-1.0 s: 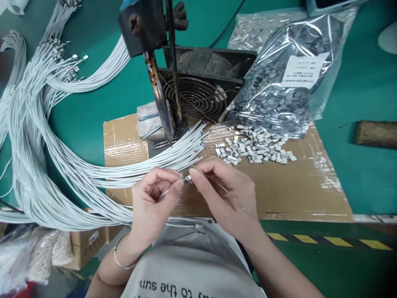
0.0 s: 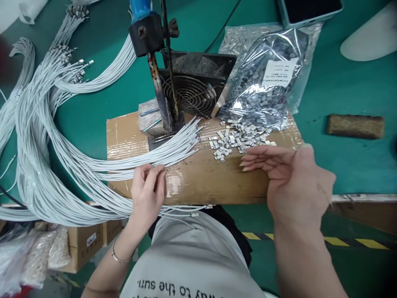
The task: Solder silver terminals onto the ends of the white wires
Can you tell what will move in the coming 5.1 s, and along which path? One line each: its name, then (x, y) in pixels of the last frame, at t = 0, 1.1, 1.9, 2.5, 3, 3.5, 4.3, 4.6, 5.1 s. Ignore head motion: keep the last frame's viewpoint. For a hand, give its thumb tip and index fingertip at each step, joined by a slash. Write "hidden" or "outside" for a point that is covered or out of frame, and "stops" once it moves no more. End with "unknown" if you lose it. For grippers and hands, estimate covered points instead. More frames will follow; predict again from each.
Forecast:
white wire with stripped end: (149, 175) (172, 189) (175, 187) (177, 188) (177, 193) (178, 195) (171, 191) (171, 188) (166, 178)
thin solder wire: hidden (229, 188) (226, 187) (226, 188) (229, 190) (229, 191) (228, 184) (205, 175) (268, 173)
left hand: (161, 173)/(165, 168) (189, 181)/(185, 189) (190, 180)/(186, 190) (192, 181)/(187, 190) (192, 188)/(185, 200) (189, 186)/(187, 201) (185, 181)/(184, 187) (190, 181)/(184, 186) (182, 170)/(175, 175)
right hand: (301, 139)/(249, 153) (187, 182)/(189, 182) (192, 179)/(185, 180) (193, 181)/(186, 181) (193, 189)/(193, 196) (196, 184)/(195, 194) (198, 172)/(196, 188) (191, 177)/(193, 191) (234, 153)/(231, 160)

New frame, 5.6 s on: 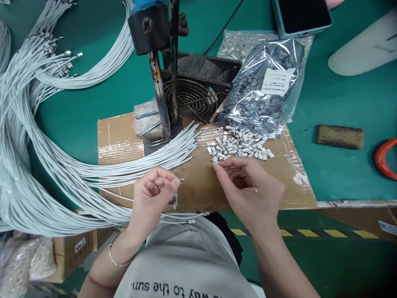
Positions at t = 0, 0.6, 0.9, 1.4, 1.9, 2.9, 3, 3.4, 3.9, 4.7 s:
small silver terminal: (215, 161) (186, 188) (187, 186) (187, 189) (190, 182) (186, 183) (186, 183) (188, 182) (191, 180) (194, 176)
thin solder wire: (256, 190) (223, 191) (224, 194) (232, 186) (233, 185) (229, 192) (228, 191) (231, 193) (234, 187) hidden
right hand: (214, 164)/(216, 168) (189, 185)/(184, 185) (190, 183)/(183, 184) (197, 177)/(195, 180) (192, 176)/(192, 180) (188, 179)/(182, 178) (188, 180)/(181, 178) (193, 180)/(184, 179) (192, 175)/(190, 177) (210, 170)/(190, 165)

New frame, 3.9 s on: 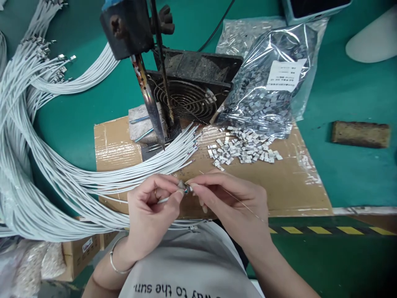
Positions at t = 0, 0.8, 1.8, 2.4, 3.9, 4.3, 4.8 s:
white wire with stripped end: (165, 199) (166, 195) (147, 171) (148, 169) stops
small silver terminal: (190, 190) (193, 185) (169, 155) (169, 152) (168, 148) stops
thin solder wire: (237, 199) hidden (210, 181) (211, 180) stops
left hand: (181, 190)/(178, 197) (182, 188)/(179, 193) (165, 160)/(161, 165) (164, 158)/(160, 164) (164, 152)/(159, 157) stops
right hand: (191, 184)/(188, 187) (210, 179)/(188, 174) (184, 168)/(188, 175) (184, 164)/(187, 172) (183, 160)/(187, 167) (182, 162)/(187, 168) (182, 158)/(186, 167)

